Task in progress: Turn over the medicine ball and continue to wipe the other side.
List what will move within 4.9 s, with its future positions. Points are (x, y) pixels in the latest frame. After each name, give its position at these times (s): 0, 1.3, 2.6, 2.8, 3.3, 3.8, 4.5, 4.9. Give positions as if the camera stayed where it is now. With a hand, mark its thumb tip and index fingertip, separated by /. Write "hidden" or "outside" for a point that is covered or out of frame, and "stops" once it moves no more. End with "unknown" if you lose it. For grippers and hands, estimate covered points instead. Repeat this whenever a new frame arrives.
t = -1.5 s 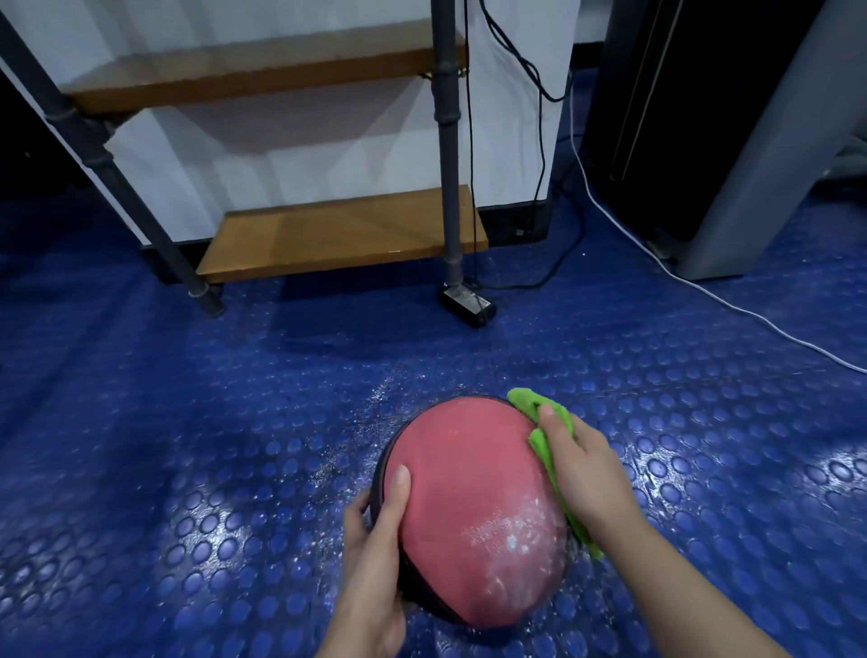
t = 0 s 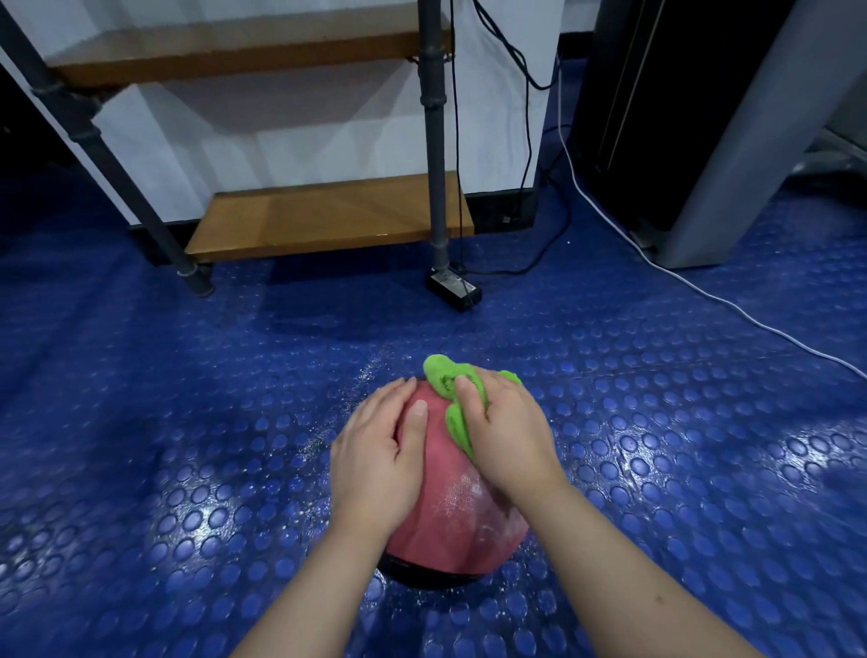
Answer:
pink and black medicine ball: (440, 484) (439, 473) (421, 461) (415, 462) (406, 489) stops
green cleaning cloth: (457, 391) (444, 381) (452, 447) (439, 433) (446, 427) (459, 393) (435, 422) (440, 394)
left hand: (418, 400)/(417, 379) (419, 403)/(388, 401) (382, 383)/(384, 365) (359, 394)/(362, 376) (369, 421)/(354, 385) (391, 424)/(379, 392) (379, 421)/(376, 390) (388, 419)/(381, 389)
right hand: (461, 375)/(455, 376) (443, 370)/(447, 363) (439, 460)/(435, 407) (436, 456)/(432, 401) (444, 396)/(428, 408) (462, 386)/(451, 399) (447, 387)/(425, 412) (453, 375)/(447, 393)

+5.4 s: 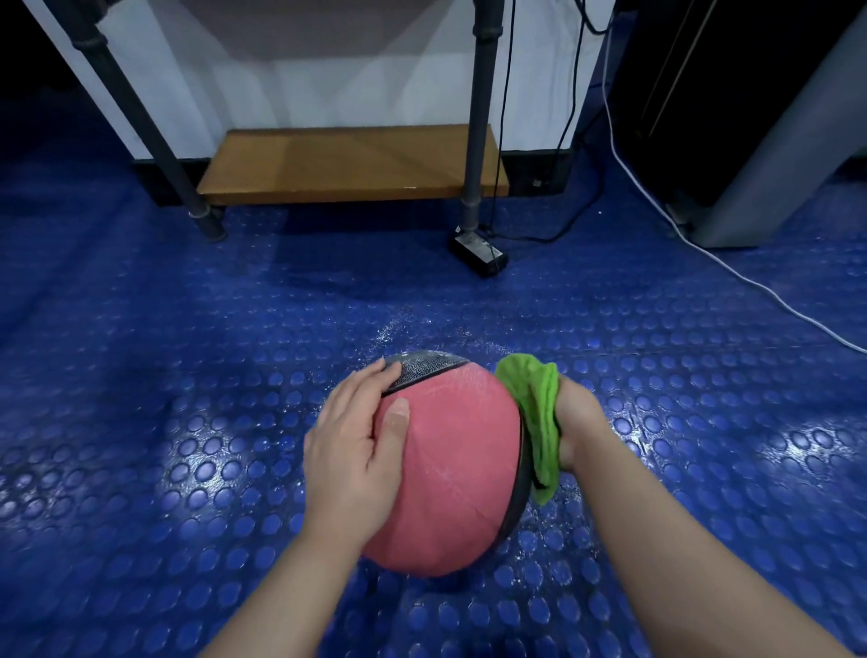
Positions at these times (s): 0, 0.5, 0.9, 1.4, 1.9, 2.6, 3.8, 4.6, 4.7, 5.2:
green cleaning cloth: (534, 414) (459, 386) (500, 388) (472, 355) (511, 438) (453, 403) (470, 422) (519, 407) (491, 405) (475, 417)
left hand: (396, 396)/(401, 361) (438, 408)/(426, 337) (434, 393)/(436, 355) (378, 388)/(392, 351) (425, 411)/(395, 363) (423, 381)/(397, 348) (421, 367)/(392, 346) (404, 399)/(378, 361) (402, 397)/(375, 361) (409, 379)/(385, 352)
right hand: (518, 378)/(510, 384) (465, 355)/(458, 353) (502, 344)/(497, 369) (490, 334)/(479, 355) (516, 380)/(493, 400) (440, 388)/(468, 348) (485, 401)/(498, 363) (546, 343)/(520, 378) (505, 351)/(478, 385) (473, 408)/(465, 392)

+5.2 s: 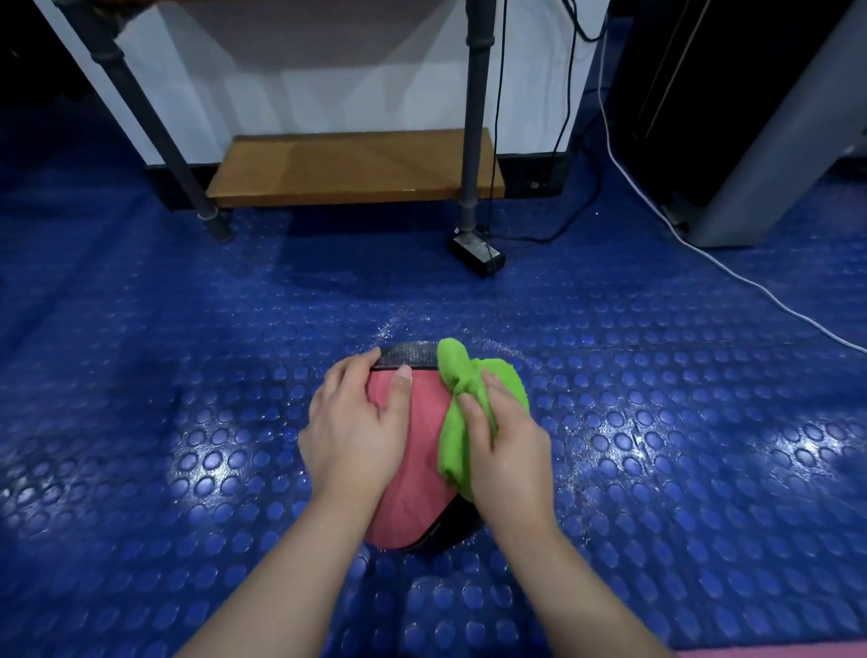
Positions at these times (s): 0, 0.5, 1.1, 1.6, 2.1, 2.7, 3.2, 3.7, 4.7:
pink and black medicine ball: (420, 448) (419, 448) (413, 453) (400, 480) (458, 412) (456, 430) (453, 435) (447, 423) (448, 420)
green cleaning cloth: (466, 404) (479, 418) (522, 413) (485, 415) (562, 386) (549, 412) (504, 397) (487, 408) (475, 439)
left hand: (402, 368)/(382, 344) (395, 370)/(378, 347) (383, 388)/(364, 358) (354, 463)/(334, 419) (435, 436)/(388, 343) (461, 427)/(385, 342) (404, 391)/(392, 352) (399, 361)/(392, 339) (403, 348)/(398, 330)
right hand: (463, 395)/(457, 382) (487, 387)/(493, 427) (532, 362)/(506, 375) (489, 375)/(462, 378) (570, 359)/(544, 343) (563, 376)/(534, 372) (504, 381)/(504, 349) (484, 396)/(502, 351) (474, 450)/(474, 397)

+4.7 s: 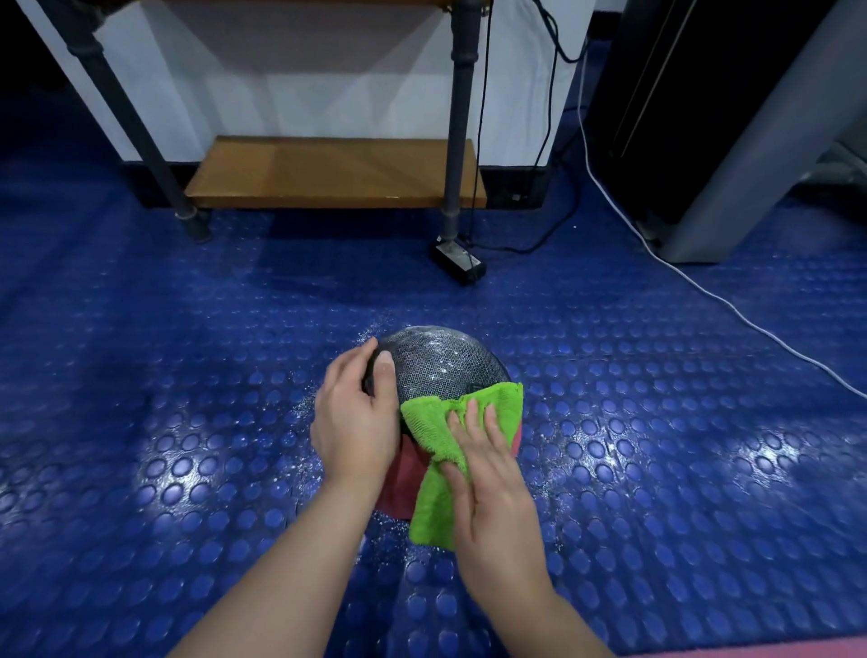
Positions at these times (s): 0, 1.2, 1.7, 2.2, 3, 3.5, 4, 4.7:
pink and black medicine ball: (425, 426) (427, 441) (429, 449) (420, 449) (405, 453) (395, 454) (394, 448) (391, 460)
green cleaning cloth: (451, 445) (427, 399) (412, 420) (391, 407) (390, 412) (355, 397) (390, 409) (382, 425)
left hand: (382, 353)/(377, 336) (378, 371)/(365, 375) (459, 401)/(437, 362) (376, 361)/(380, 356) (409, 366)/(404, 343) (350, 348)/(353, 375) (414, 367)/(414, 347) (402, 382)/(398, 356)
right hand: (449, 456)/(451, 404) (524, 366)/(495, 363) (494, 377)/(501, 367) (473, 376)/(485, 362) (442, 375)/(462, 355) (430, 370)/(458, 357) (440, 366)/(459, 359) (429, 377)/(449, 363)

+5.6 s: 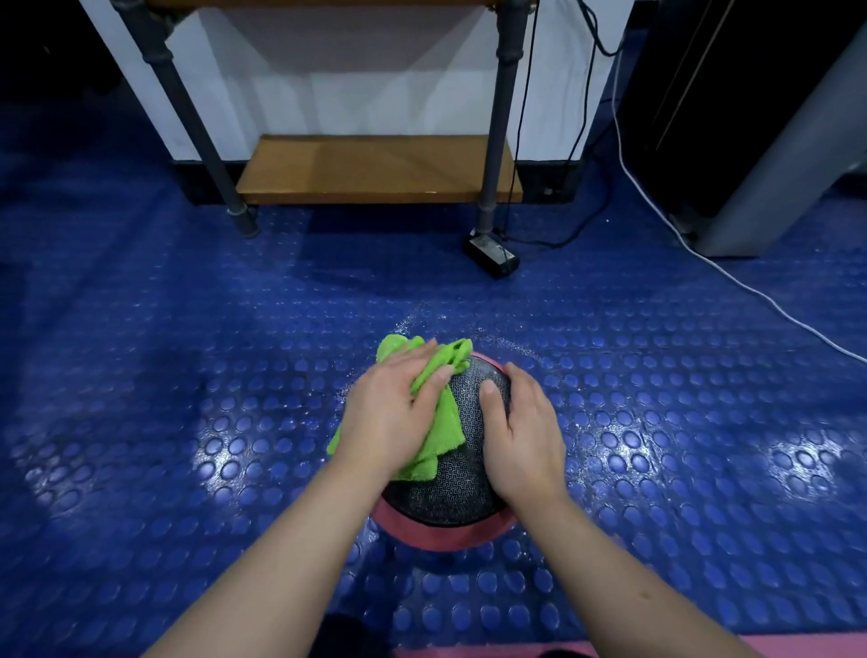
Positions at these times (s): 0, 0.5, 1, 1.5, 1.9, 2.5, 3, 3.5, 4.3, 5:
pink and black medicine ball: (448, 449) (444, 450) (443, 442) (441, 442) (443, 443) (450, 438) (454, 425) (449, 417) (464, 419) (467, 422)
green cleaning cloth: (431, 410) (363, 388) (415, 380) (432, 388) (441, 380) (505, 359) (481, 382) (472, 356) (500, 364) (519, 363)
left hand: (448, 368)/(444, 352) (364, 338)/(379, 355) (416, 330)/(409, 364) (392, 355)/(384, 318) (411, 352)/(414, 356) (466, 510)/(454, 347) (478, 476)/(430, 341) (480, 455)/(406, 327) (511, 467)/(430, 330) (506, 475)/(425, 332)
right hand: (488, 382)/(504, 359) (490, 385)/(503, 360) (476, 369)/(495, 351) (507, 364)/(514, 341) (486, 344)/(494, 301) (510, 335)/(508, 331) (447, 396)/(478, 359) (470, 330)/(482, 345) (485, 363)/(506, 351) (510, 348)/(532, 358)

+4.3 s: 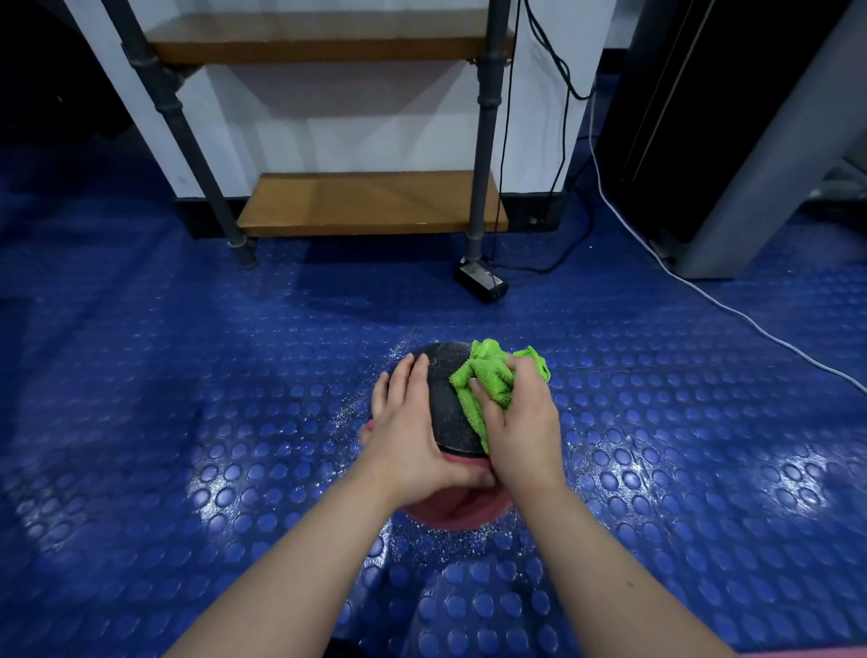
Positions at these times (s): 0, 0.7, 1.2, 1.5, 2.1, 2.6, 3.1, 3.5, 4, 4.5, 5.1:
pink and black medicine ball: (454, 436) (457, 439) (458, 437) (459, 437) (450, 441) (440, 443) (443, 452) (445, 451) (446, 453) (442, 447) (453, 444)
green cleaning cloth: (488, 381) (505, 380) (495, 398) (499, 394) (507, 377) (507, 402) (471, 407) (469, 374) (483, 366) (491, 367) (493, 399)
left hand: (500, 481)/(421, 351) (496, 489)/(416, 353) (493, 470)/(415, 354) (499, 476)/(415, 355) (468, 502)/(415, 358) (471, 480)/(408, 353) (463, 495)/(425, 360) (472, 511)/(429, 359) (467, 517)/(426, 363) (450, 508)/(429, 357) (488, 475)/(448, 349)
right hand: (473, 380)/(493, 369) (496, 366)/(517, 375) (473, 406)/(495, 385) (485, 383)/(507, 384) (504, 354)/(520, 364) (503, 378)/(523, 387) (442, 419)/(466, 401) (459, 355)/(486, 360) (478, 343)/(500, 354) (490, 345)/(508, 361) (474, 401)/(488, 393)

